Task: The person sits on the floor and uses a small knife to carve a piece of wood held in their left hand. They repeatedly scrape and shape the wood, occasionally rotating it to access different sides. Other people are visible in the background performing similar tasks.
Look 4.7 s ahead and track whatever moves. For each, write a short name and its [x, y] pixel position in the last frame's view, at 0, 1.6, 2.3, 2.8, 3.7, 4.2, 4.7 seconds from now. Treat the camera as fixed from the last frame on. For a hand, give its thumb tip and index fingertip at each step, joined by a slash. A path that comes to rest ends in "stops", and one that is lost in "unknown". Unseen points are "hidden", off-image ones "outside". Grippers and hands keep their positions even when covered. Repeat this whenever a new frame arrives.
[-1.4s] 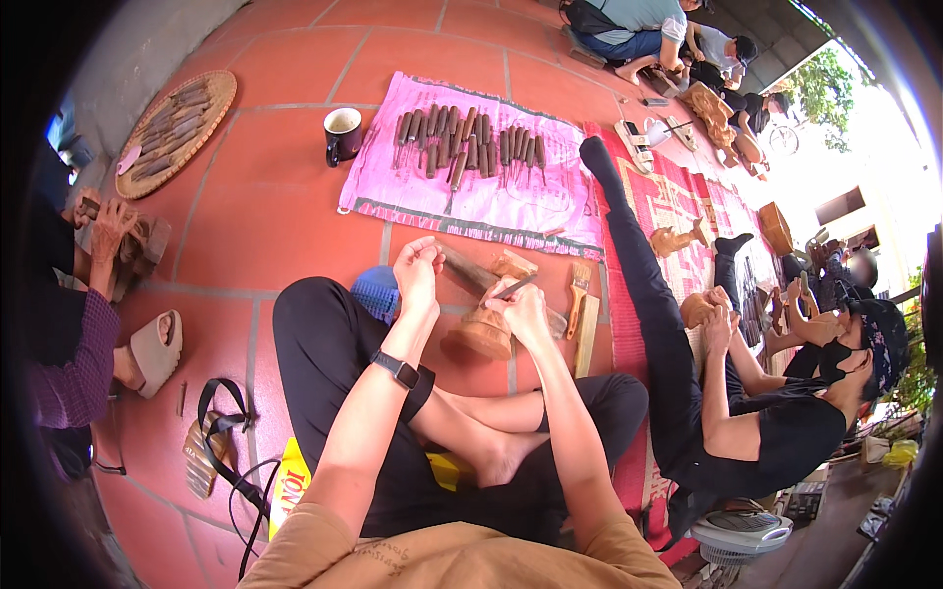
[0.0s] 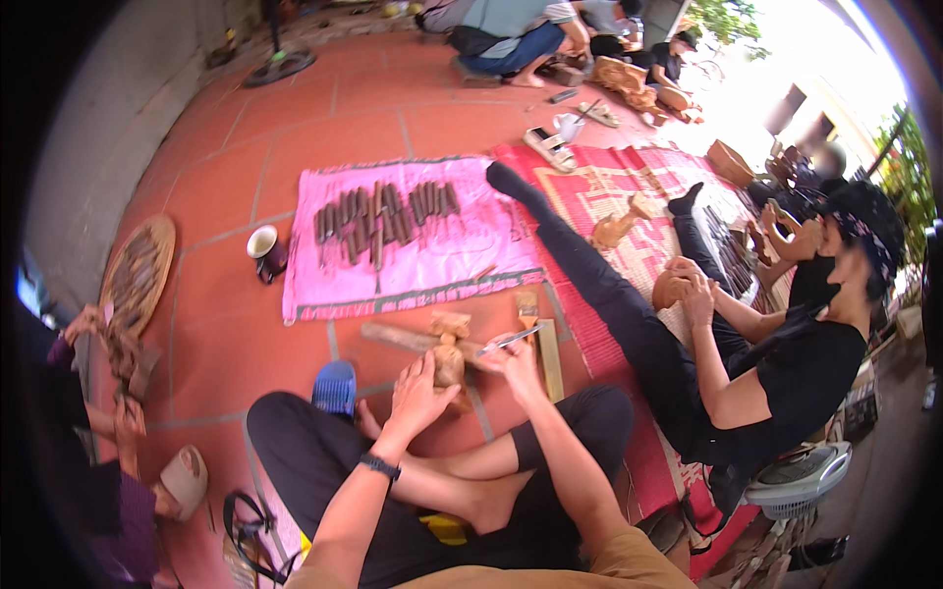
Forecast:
small metal carving knife: [510, 340] [466, 334] [480, 328] [477, 333] [474, 340] [484, 332] [469, 338]
right hand: [492, 345]/[492, 344] [449, 359]/[451, 354] [454, 353]/[458, 351] [455, 356]/[459, 353] [454, 365]/[456, 360] stops

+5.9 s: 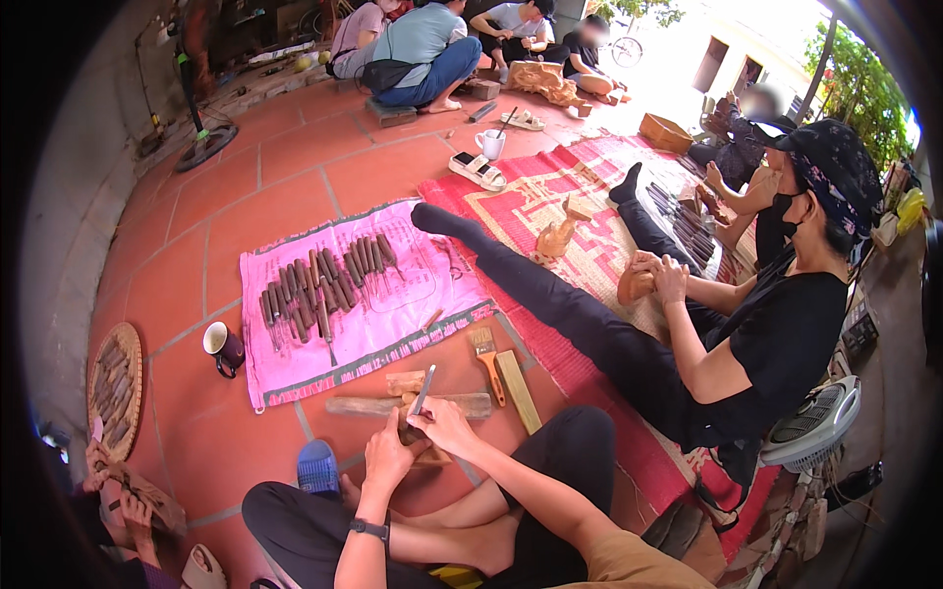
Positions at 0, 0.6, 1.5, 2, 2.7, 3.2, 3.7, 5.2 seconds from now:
small metal carving knife: [423, 392] [429, 378] [417, 387] [408, 386] [398, 399] [409, 382] [406, 396] [425, 368]
left hand: [430, 444]/[393, 410] [432, 443]/[392, 411] [430, 443]/[395, 415] [429, 443]/[401, 427] [423, 444]/[401, 428] [429, 446]/[400, 427] [433, 446]/[386, 418] [433, 440]/[379, 403]
right hand: [413, 416]/[414, 413] [414, 410]/[418, 403] [408, 409]/[412, 401] [401, 410]/[407, 405] [399, 413]/[403, 407] [403, 401]/[407, 395] [404, 416]/[407, 408] [413, 396]/[414, 390]

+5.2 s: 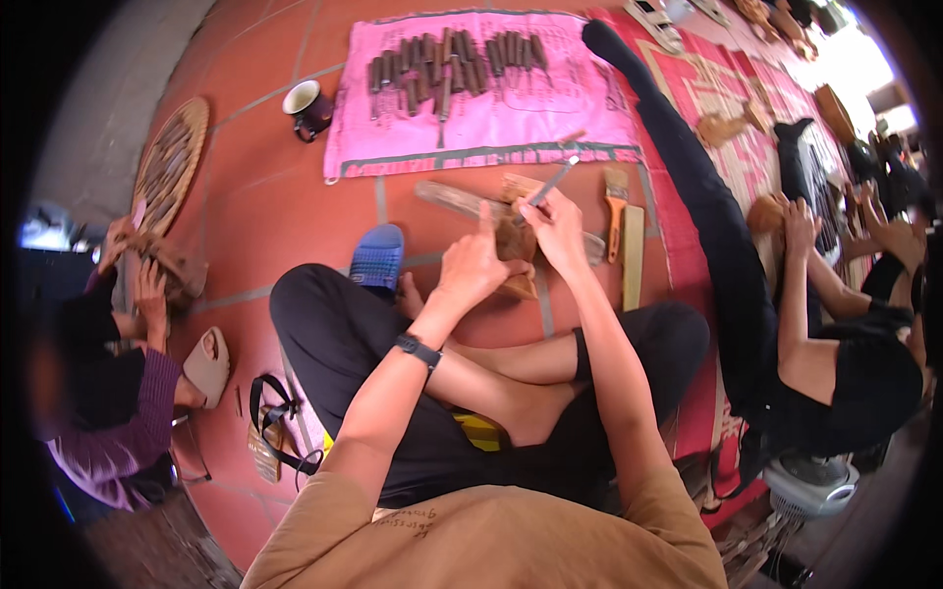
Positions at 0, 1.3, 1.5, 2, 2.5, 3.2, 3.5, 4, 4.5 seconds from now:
small metal carving knife: [548, 186] [537, 195] [532, 200] [540, 200] [544, 204] [544, 214] [554, 204] [577, 207] [584, 222]
left hand: [524, 269]/[477, 205] [519, 271]/[488, 218] [517, 271]/[488, 218] [524, 276]/[491, 214] [525, 293]/[487, 217] [528, 299]/[491, 215] [530, 294]/[490, 210] [538, 292]/[502, 211] [535, 291]/[502, 212]
right hand: [521, 210]/[525, 205] [516, 219]/[522, 214] [511, 224]/[516, 219] [517, 221]/[522, 218] [520, 221]/[524, 218] [522, 231]/[526, 228] [526, 227]/[530, 223] [554, 224]/[558, 220] [557, 233]/[560, 233]

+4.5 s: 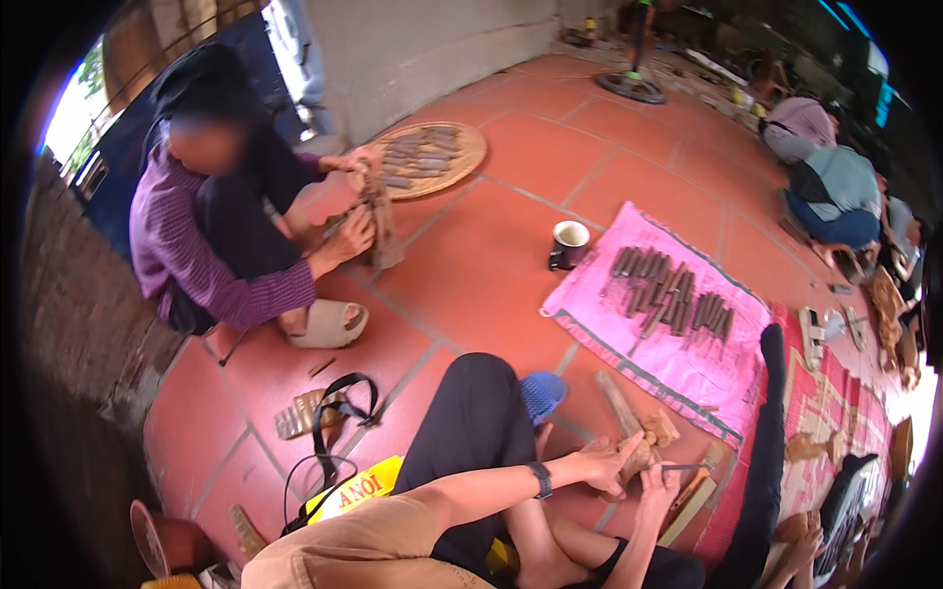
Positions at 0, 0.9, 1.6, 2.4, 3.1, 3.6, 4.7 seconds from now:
small metal carving knife: [678, 467] [676, 452] [676, 453] [660, 453] [653, 447] [669, 446] [665, 439]
right hand: [656, 464]/[658, 464] [644, 452]/[648, 451] [645, 448]/[650, 448] [635, 450]/[639, 451] [627, 450]/[630, 451] [637, 445]/[640, 445] [635, 443]/[640, 443]

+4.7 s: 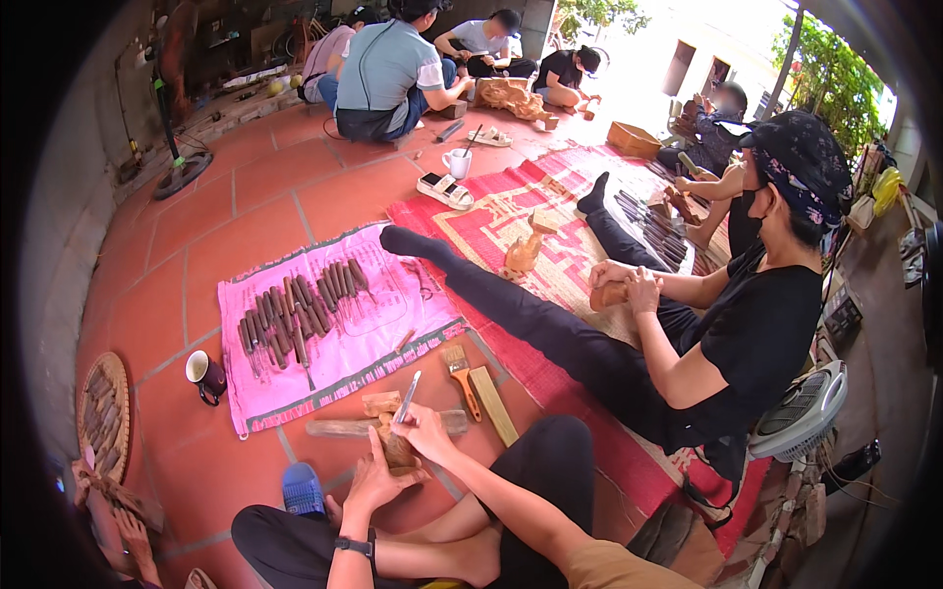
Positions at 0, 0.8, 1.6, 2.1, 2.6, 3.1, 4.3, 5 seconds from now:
small metal carving knife: [407, 399] [388, 415] [387, 405] [383, 417] [390, 401] [386, 415] [402, 397] [400, 403]
left hand: [427, 479]/[364, 429] [402, 460]/[371, 437] [404, 460]/[377, 444] [404, 462]/[376, 445] [405, 461]/[375, 442] [408, 462]/[371, 438] [410, 462]/[368, 429] [410, 461]/[369, 428]

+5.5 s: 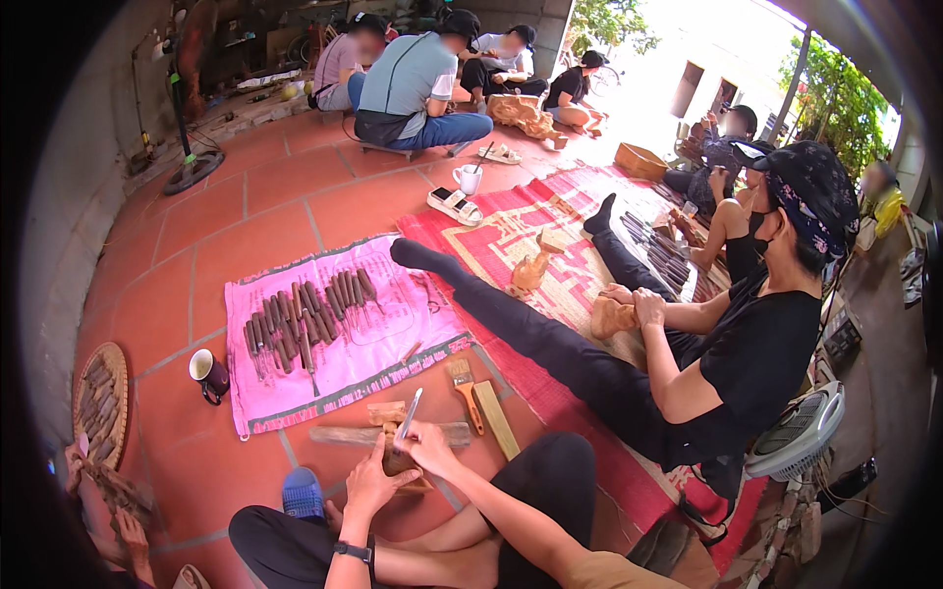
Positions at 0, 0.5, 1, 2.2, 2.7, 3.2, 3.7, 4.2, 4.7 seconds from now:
small metal carving knife: [408, 415] [411, 415] [417, 413] [414, 423] [480, 283] [429, 387] [423, 420] [418, 426] [426, 410]
right hand: [398, 441]/[400, 438] [399, 440]/[401, 437] [401, 441]/[402, 439] [404, 444]/[405, 443] [458, 301]/[455, 305] [411, 411]/[414, 407] [407, 447]/[408, 441] [405, 444]/[407, 439] [409, 437]/[412, 433]

